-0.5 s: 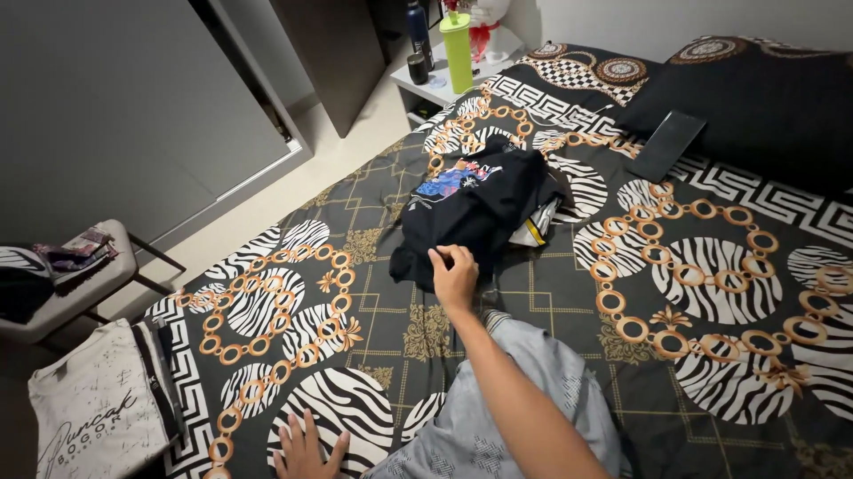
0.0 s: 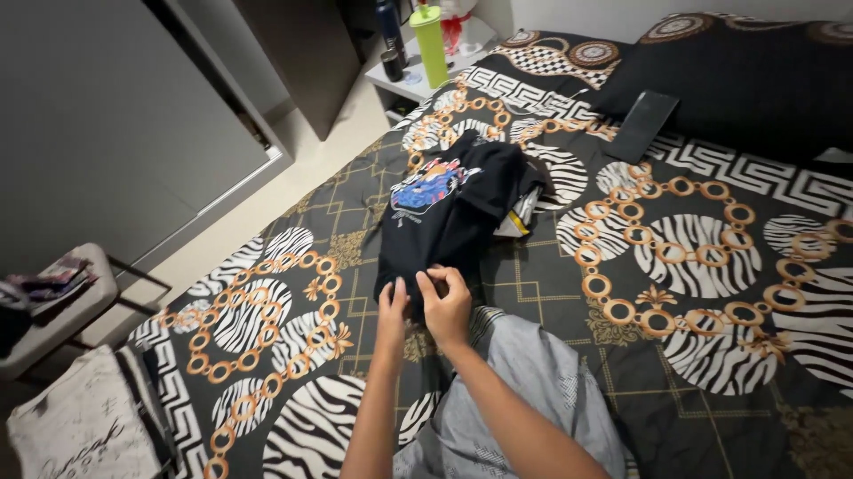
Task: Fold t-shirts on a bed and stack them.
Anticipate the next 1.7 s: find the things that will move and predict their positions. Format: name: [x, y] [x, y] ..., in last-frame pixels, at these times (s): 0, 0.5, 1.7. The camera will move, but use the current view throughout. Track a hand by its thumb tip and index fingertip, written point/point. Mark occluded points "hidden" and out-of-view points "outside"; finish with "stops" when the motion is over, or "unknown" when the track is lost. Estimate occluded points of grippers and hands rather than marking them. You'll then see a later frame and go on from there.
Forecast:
black t-shirt with blue car print: [440, 220] [447, 225] [335, 388]
left hand: [401, 283]/[397, 278] [412, 276]/[407, 272] [276, 464]/[281, 438]
right hand: [423, 274]/[430, 275] [476, 263]/[458, 267] [333, 422]/[325, 401]

